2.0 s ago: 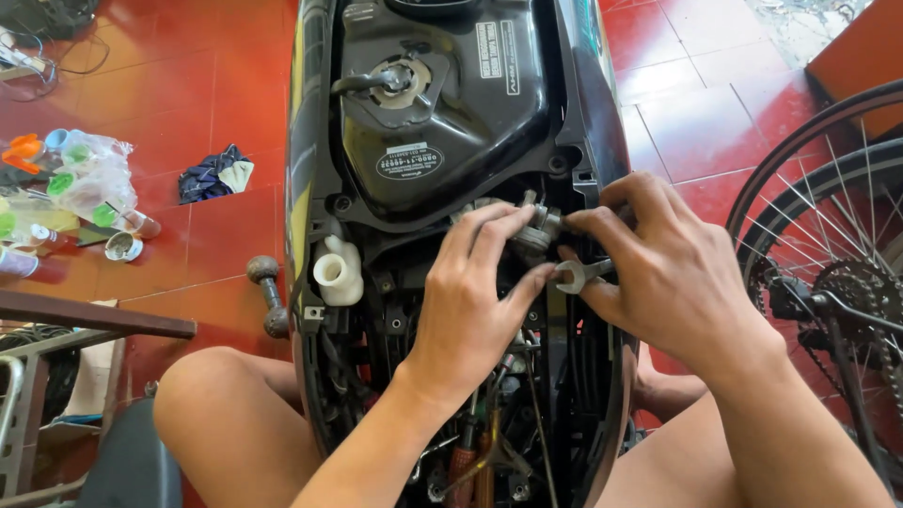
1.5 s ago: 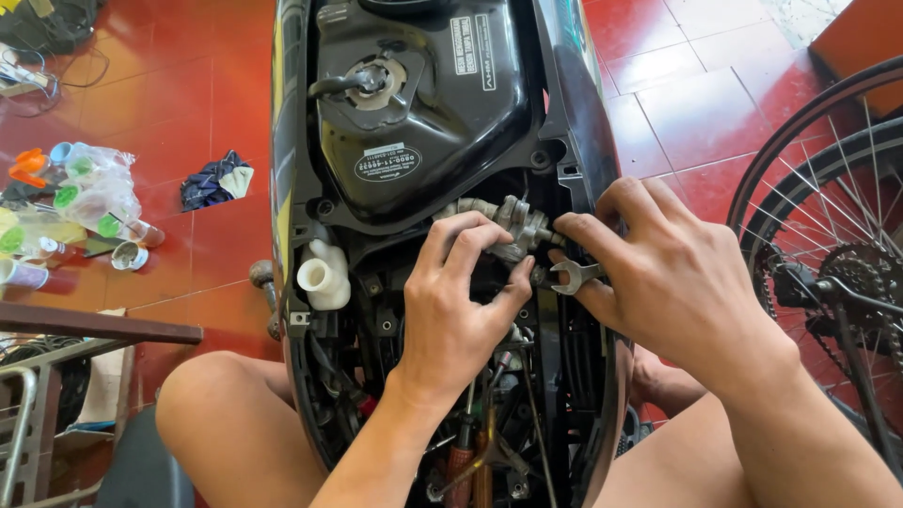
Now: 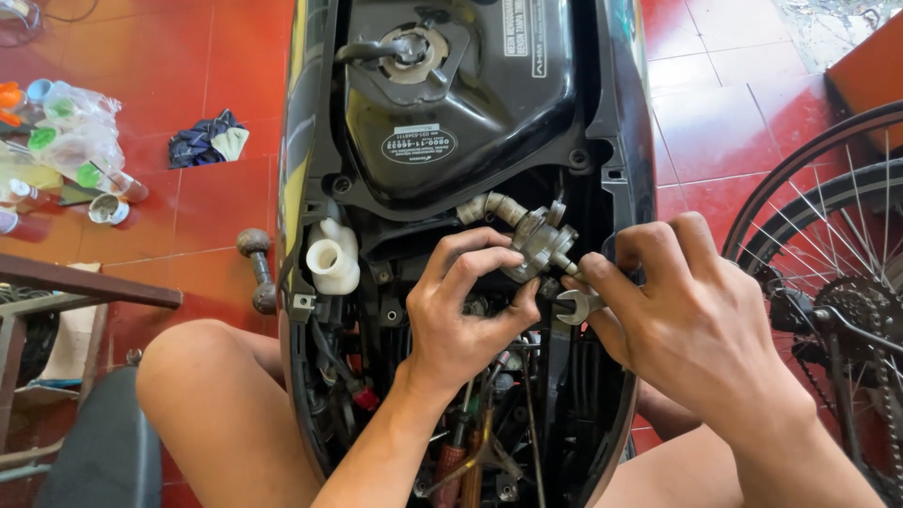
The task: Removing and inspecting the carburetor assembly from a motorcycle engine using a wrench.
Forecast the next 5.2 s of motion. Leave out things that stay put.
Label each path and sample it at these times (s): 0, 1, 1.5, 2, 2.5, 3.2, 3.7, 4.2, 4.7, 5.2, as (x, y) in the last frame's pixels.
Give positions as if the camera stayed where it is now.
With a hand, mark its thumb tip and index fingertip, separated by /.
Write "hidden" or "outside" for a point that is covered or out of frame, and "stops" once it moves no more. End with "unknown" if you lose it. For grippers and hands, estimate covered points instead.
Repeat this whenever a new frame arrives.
silver open-end wrench: (587, 303) (586, 329) (591, 333) (612, 337) (602, 344) (613, 336) (580, 334) (568, 305) (558, 278) (564, 383)
grey metal carburetor valve assembly: (538, 243) (537, 250) (537, 248) (536, 240) (531, 239) (532, 241) (512, 242) (533, 256) (535, 257) (530, 251)
thin beige hose: (571, 268) (572, 278) (575, 280) (596, 280) (584, 282) (571, 281) (589, 291) (594, 288) (600, 285) (605, 282)
left hand: (535, 278)/(515, 259) (531, 280)/(515, 259) (529, 282)/(516, 260) (540, 280)/(516, 248) (537, 267)/(546, 244) (530, 273)/(536, 253) (472, 259)/(478, 239) (501, 197)/(488, 208) (496, 217)/(489, 222) (514, 324)/(486, 273)
right hand: (590, 277)/(596, 265) (579, 293)/(590, 305) (580, 295)/(595, 308) (587, 287)/(603, 274) (570, 287)/(589, 272) (564, 281)/(575, 276) (541, 280)/(580, 276) (515, 284)/(576, 233) (517, 290)/(560, 221) (547, 336)/(555, 298)

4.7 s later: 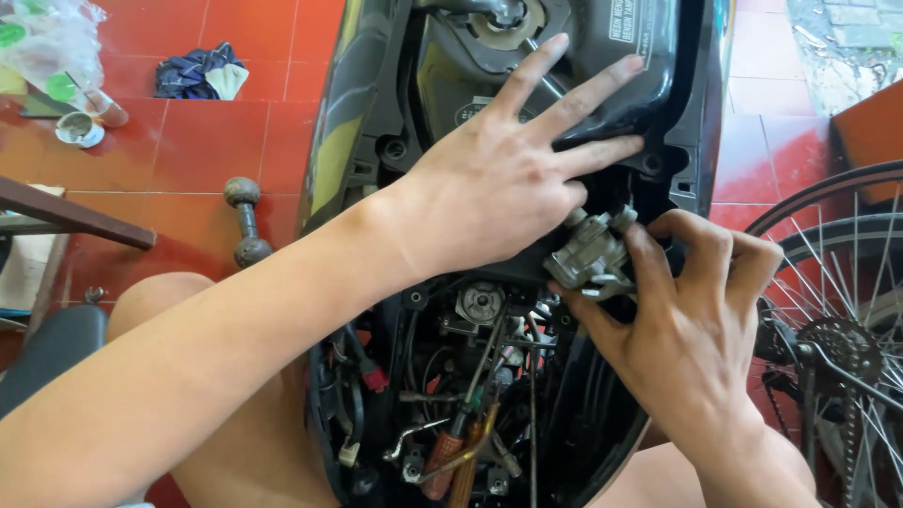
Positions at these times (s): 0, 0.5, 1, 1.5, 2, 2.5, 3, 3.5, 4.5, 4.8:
silver open-end wrench: (612, 279) (608, 389) (604, 374) (608, 367) (601, 370) (607, 374) (604, 363) (612, 376) (787, 410) (779, 398)
grey metal carburetor valve assembly: (591, 254) (592, 247) (600, 248) (610, 238) (611, 242) (607, 242) stops
black rubber hose with clamp: hidden (595, 294) (602, 297) (604, 298) (605, 298) (604, 296) (608, 295) (608, 296) (625, 307) (627, 310)
left hand: (557, 205)/(544, 210) (566, 321)/(535, 263) (576, 279)/(555, 262) (620, 284)/(594, 249) (615, 277)/(601, 237) (608, 286)/(586, 230) (598, 283)/(598, 303) (589, 285)/(596, 290) (648, 332)/(650, 308) (645, 329)/(642, 308)
right hand: (560, 285)/(630, 221) (594, 338)/(610, 300) (610, 311)/(622, 284) (609, 307)/(624, 273) (601, 301)/(627, 279) (597, 308)/(620, 284) (609, 306)/(628, 284) (613, 310)/(633, 285) (772, 304)/(761, 300) (762, 297)/(751, 293)

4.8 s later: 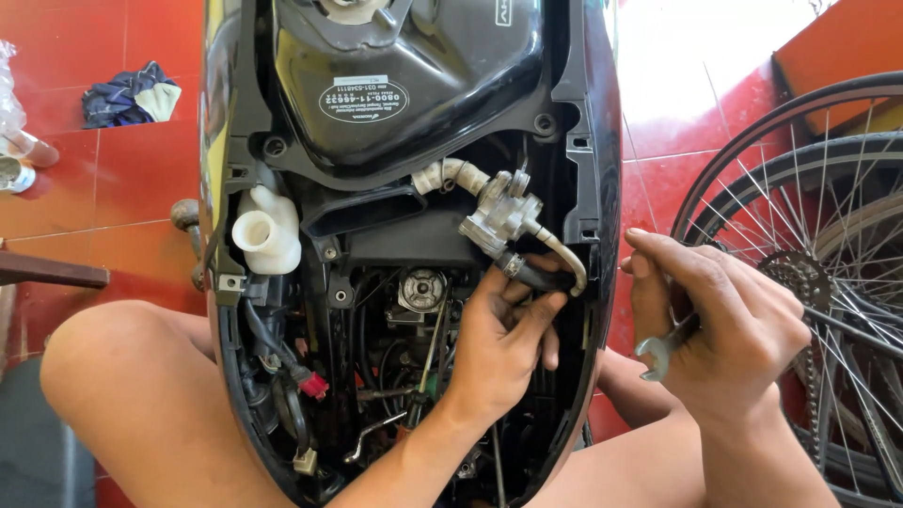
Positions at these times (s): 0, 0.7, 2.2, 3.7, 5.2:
silver open-end wrench: (669, 344) (668, 336) (631, 366) (649, 371) (612, 353)
left hand: (560, 294)/(555, 273) (546, 296)/(541, 265) (576, 274)/(580, 282) (553, 339)/(549, 298) (496, 286)/(498, 254)
right hand: (644, 245)/(634, 243) (647, 240)/(634, 236) (565, 321)/(586, 295) (601, 309)/(578, 297) (569, 285)/(588, 259)

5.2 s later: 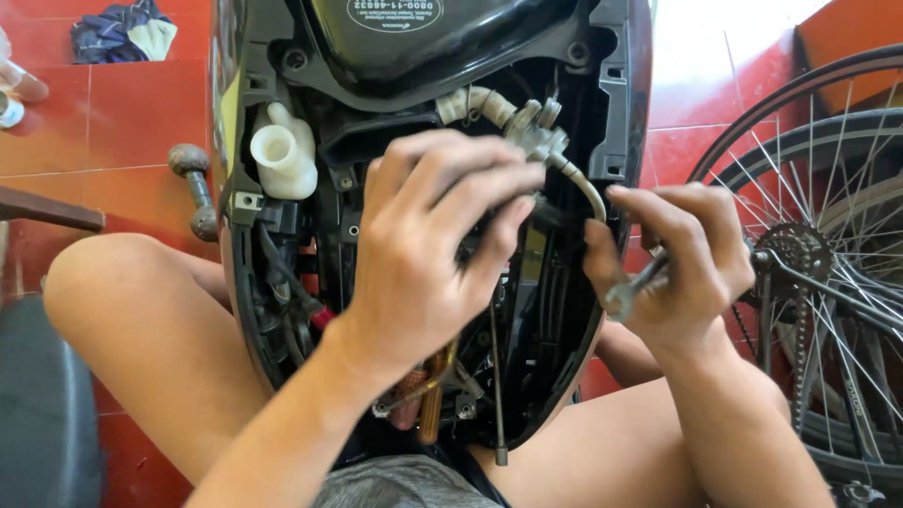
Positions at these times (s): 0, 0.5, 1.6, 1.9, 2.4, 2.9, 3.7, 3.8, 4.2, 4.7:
silver open-end wrench: (635, 286) (569, 252) (588, 237) (591, 237) (588, 241) (588, 242) (576, 239) (571, 288) (529, 266) (545, 268)
grey metal carburetor valve assembly: (533, 137) (536, 141) (525, 153) (527, 153) (529, 147) (533, 130) (525, 146) stops
thin beige hose: (590, 192) hidden hidden hidden hidden hidden (574, 189) (557, 173) stops
left hand: (532, 202)/(535, 172) (541, 174)/(562, 133) (513, 209)/(489, 151) (477, 197)/(478, 159) (547, 160)/(537, 97) (557, 127)/(554, 106) (515, 195)/(483, 155) (515, 202)/(482, 146) (533, 181)/(478, 159) (535, 182)/(486, 147)
right hand: (597, 218)/(618, 193) (566, 168)/(573, 161) (563, 177)/(580, 169) (567, 177)/(577, 173) (573, 173)/(576, 164) (574, 177)/(581, 172) (557, 175)/(568, 150) (544, 205)/(572, 202) (523, 193)/(556, 215) (537, 211)/(566, 217)

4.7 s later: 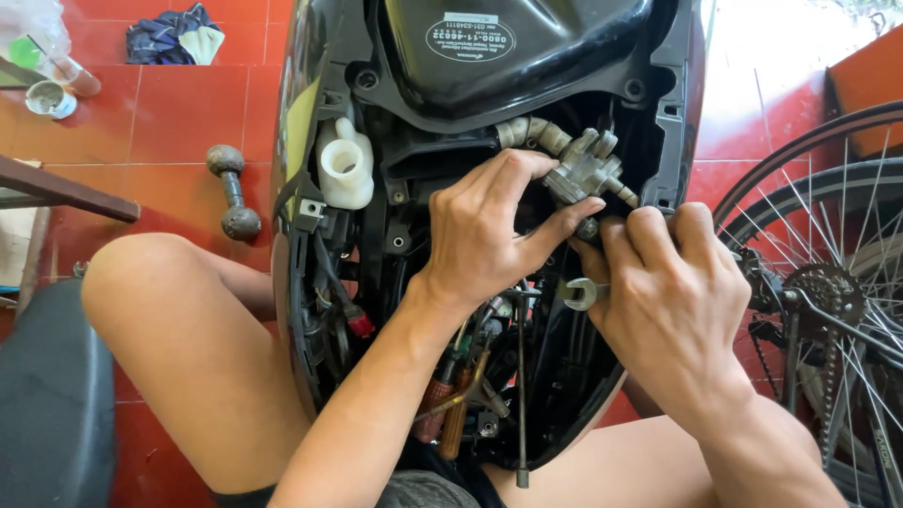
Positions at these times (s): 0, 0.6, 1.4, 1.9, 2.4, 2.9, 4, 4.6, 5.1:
silver open-end wrench: (593, 292) (606, 296) (605, 275) (601, 296) (608, 308) (612, 312) (612, 228) (630, 210) (640, 208)
grey metal carburetor valve assembly: (583, 169) (590, 152) (605, 148) (600, 147) (602, 151) (596, 148) (595, 163) stops
black rubber hose with clamp: (590, 230) (600, 222) (603, 223) (606, 228) (609, 236) (608, 237) hidden hidden hidden
left hand: (598, 209)/(550, 173) (617, 198)/(553, 168) (617, 180)/(582, 142) (613, 174)/(583, 134) (611, 187)/(579, 140) (604, 180)/(574, 140) (544, 135)/(533, 134) (562, 119)/(576, 111) (573, 110)/(576, 117)
right hand: (588, 237)/(616, 245) (599, 224)/(625, 210) (608, 219)/(633, 228) (601, 230)/(635, 220) (615, 244)/(634, 217) (611, 244)/(628, 221) (567, 188)/(629, 129) (553, 203)/(633, 118) (558, 213)/(709, 71)

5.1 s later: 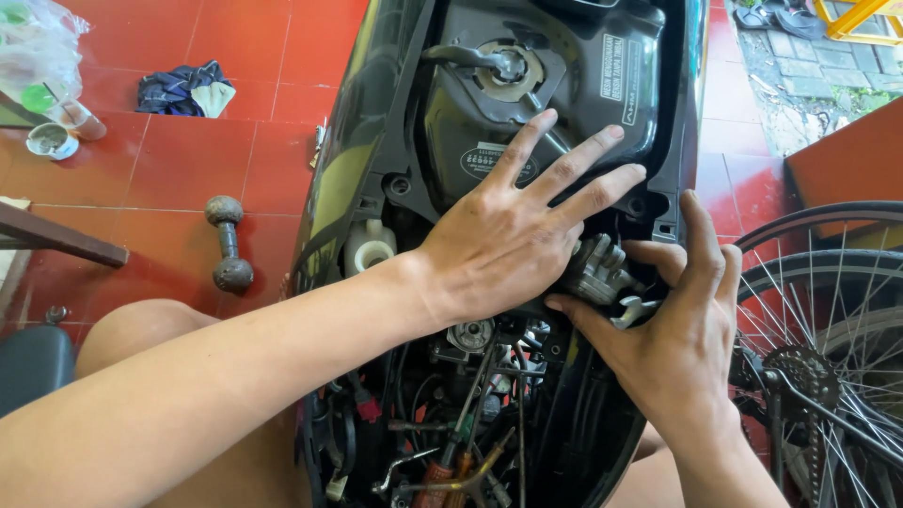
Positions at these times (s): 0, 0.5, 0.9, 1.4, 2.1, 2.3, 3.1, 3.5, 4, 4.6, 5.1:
silver open-end wrench: (638, 309) (640, 318) (634, 313) (603, 311) (581, 346) (585, 350) hidden hidden (652, 369) (659, 411) (629, 427)
grey metal carburetor valve assembly: (598, 270) (603, 273) (597, 276) (585, 284) (564, 305) (563, 307) (567, 318) (582, 347) (604, 318) (561, 348) (553, 370)
left hand: (577, 217)/(578, 221) (583, 217)/(586, 213) (585, 220)/(580, 220) (568, 248)/(553, 247) (568, 234)/(539, 235) (567, 232)/(541, 233) (572, 228)/(543, 236) (572, 224)/(558, 226) (619, 365)/(618, 247) (582, 377)/(576, 314) (591, 385)/(579, 335)
right hand: (561, 303)/(695, 200) (559, 321)/(691, 212) (561, 309)/(665, 208) (526, 317)/(631, 216) (554, 313)/(587, 262) (545, 315)/(591, 261) (557, 317)/(592, 268) (602, 324)/(594, 286) (577, 351)/(605, 284) (612, 364)/(614, 332) (605, 374)/(598, 348)

